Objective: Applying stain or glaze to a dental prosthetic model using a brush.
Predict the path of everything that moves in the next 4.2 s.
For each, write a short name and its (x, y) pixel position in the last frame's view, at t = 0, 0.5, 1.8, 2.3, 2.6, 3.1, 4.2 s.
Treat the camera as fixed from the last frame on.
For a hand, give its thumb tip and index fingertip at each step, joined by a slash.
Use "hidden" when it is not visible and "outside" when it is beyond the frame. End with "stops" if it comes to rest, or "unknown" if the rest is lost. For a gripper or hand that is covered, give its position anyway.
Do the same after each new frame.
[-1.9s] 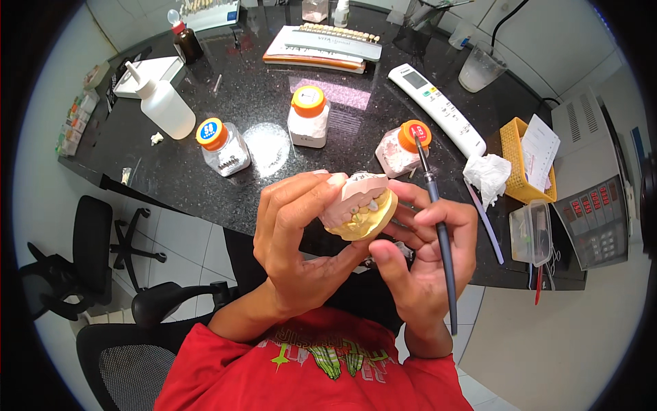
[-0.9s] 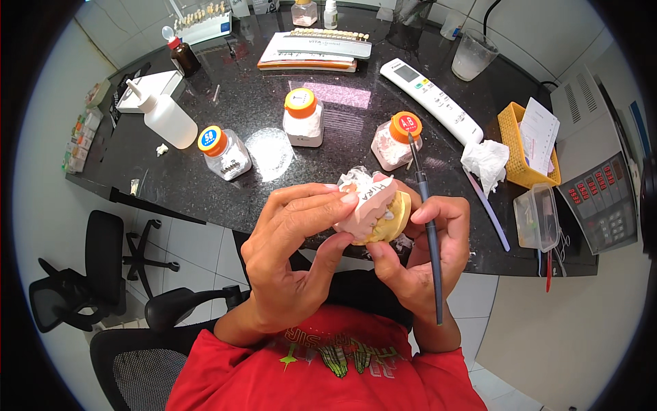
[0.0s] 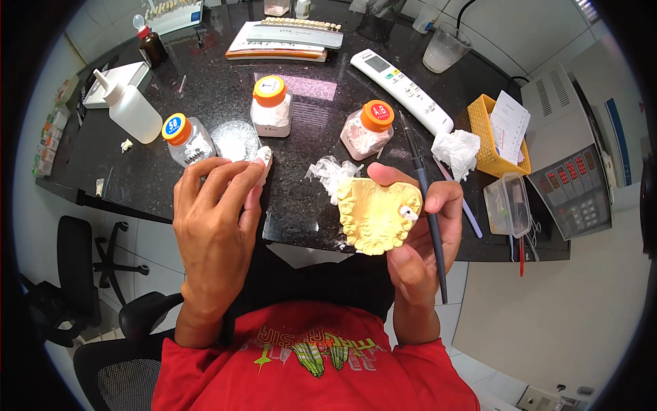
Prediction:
yellow dental cast: (379, 214) (368, 210) (292, 222) (300, 226) stops
pink dental cast: (262, 164) (246, 174) stops
dark-handled brush: (429, 206) (425, 211) (457, 265) (428, 269) (426, 271) (437, 264) (572, 94)
left hand: (250, 189)/(256, 166) (367, 261)/(321, 167) (307, 257)/(252, 180) (324, 255)/(258, 188) unknown
right hand: (390, 250)/(434, 203) (365, 261)/(428, 218) (441, 257)/(442, 246) (400, 266)/(411, 253) (400, 266)/(409, 255) (419, 263)/(433, 251) (561, 82)/(564, 91)

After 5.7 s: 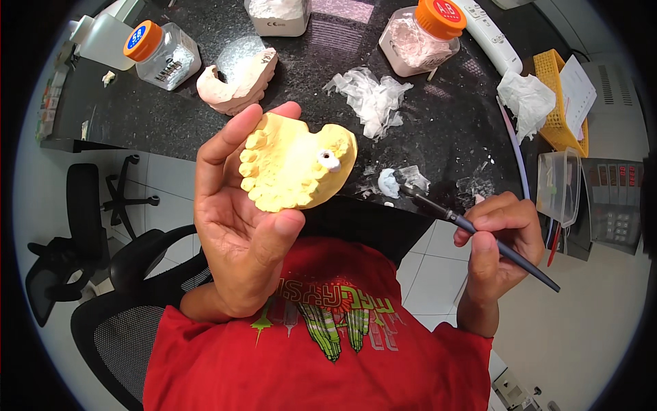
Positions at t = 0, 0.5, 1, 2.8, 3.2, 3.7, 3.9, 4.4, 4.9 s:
dark-handled brush: (477, 232) (476, 235) (476, 234) (423, 232) (425, 231) (420, 231) stops
right hand: (471, 231)/(480, 221) (468, 231)/(477, 222) (475, 246)/(485, 226) (410, 254)/(446, 237) (409, 251)/(446, 237) (408, 249)/(445, 238) stops

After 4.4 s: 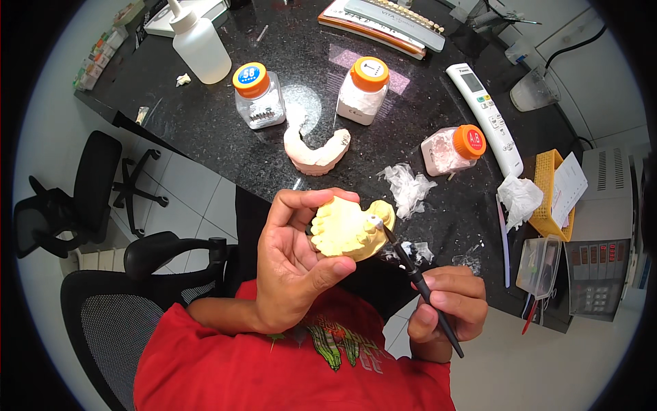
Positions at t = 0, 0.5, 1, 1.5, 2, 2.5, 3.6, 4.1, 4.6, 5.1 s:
yellow dental cast: (350, 228) (351, 228) (345, 221) (346, 223) (352, 222) hidden (363, 232) (362, 233) (368, 236) (368, 236)
dark-handled brush: (424, 289) (424, 289) (423, 291) (420, 290) (451, 286) (432, 290) (458, 298) (457, 302) (462, 296) (443, 293)
right hand: (411, 298)/(437, 293) (411, 299)/(438, 295) (412, 301)/(439, 295) (409, 300)/(434, 294) (444, 302)/(468, 282) (427, 303)/(448, 294) (442, 296)/(459, 288) (442, 298)/(459, 290) (456, 317)/(471, 298) (433, 303)/(453, 293)

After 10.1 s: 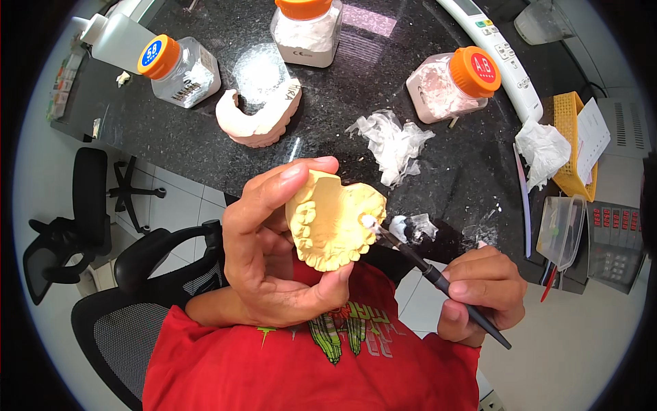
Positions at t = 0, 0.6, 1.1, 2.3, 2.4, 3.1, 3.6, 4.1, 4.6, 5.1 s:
yellow dental cast: (334, 218) (332, 220) (330, 218) (343, 232) (353, 242) (367, 258) (359, 266) (373, 232) (382, 242) (349, 199)
dark-handled brush: (445, 285) (443, 287) (445, 286) (512, 284) (504, 290) (473, 284) (494, 293) (465, 274) (490, 250) (518, 282)
left hand: (352, 257)/(288, 168) (346, 258)/(283, 172) (344, 259)/(279, 169) (326, 275)/(327, 164) (319, 275)/(341, 173) (327, 266)/(365, 200) (364, 326)/(371, 193) (386, 279)/(375, 178) (339, 227)/(361, 194) (340, 249)/(360, 127)
right hand: (432, 296)/(458, 285) (431, 300)/(457, 287) (431, 297)/(460, 287) (477, 328)/(488, 275) (450, 314)/(481, 260) (367, 305)/(439, 257) (399, 333)/(457, 276) (380, 268)/(440, 246) (414, 247)/(446, 235) (543, 350)/(514, 200)

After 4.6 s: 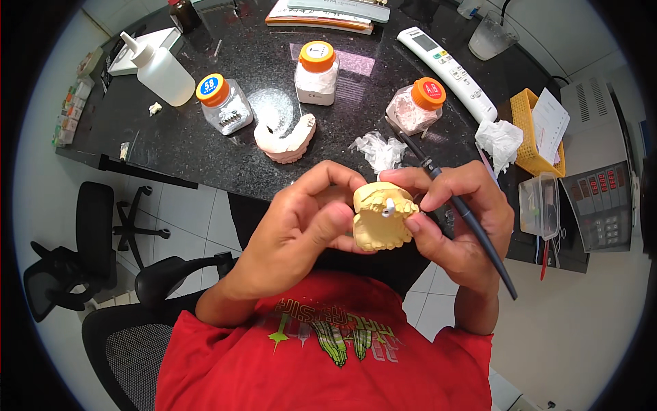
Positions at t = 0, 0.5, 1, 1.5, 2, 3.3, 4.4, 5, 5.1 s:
yellow dental cast: (383, 216) (357, 186) (377, 174) (380, 170) (380, 170) (383, 181) stops
dark-handled brush: (460, 206) (490, 224) (451, 259) (449, 259) (452, 256) (459, 252) (446, 252) stops
left hand: (352, 205)/(363, 189) (358, 203)/(357, 144) (389, 193)/(364, 129) (396, 186)/(358, 123) (395, 186)/(358, 126) (378, 209)/(375, 146) stops
right hand: (406, 216)/(425, 201) (527, 260)/(474, 175) (431, 252)/(444, 240) (426, 257)/(442, 243) (431, 259)/(446, 241) (443, 267)/(471, 247) (430, 262)/(456, 244) stops

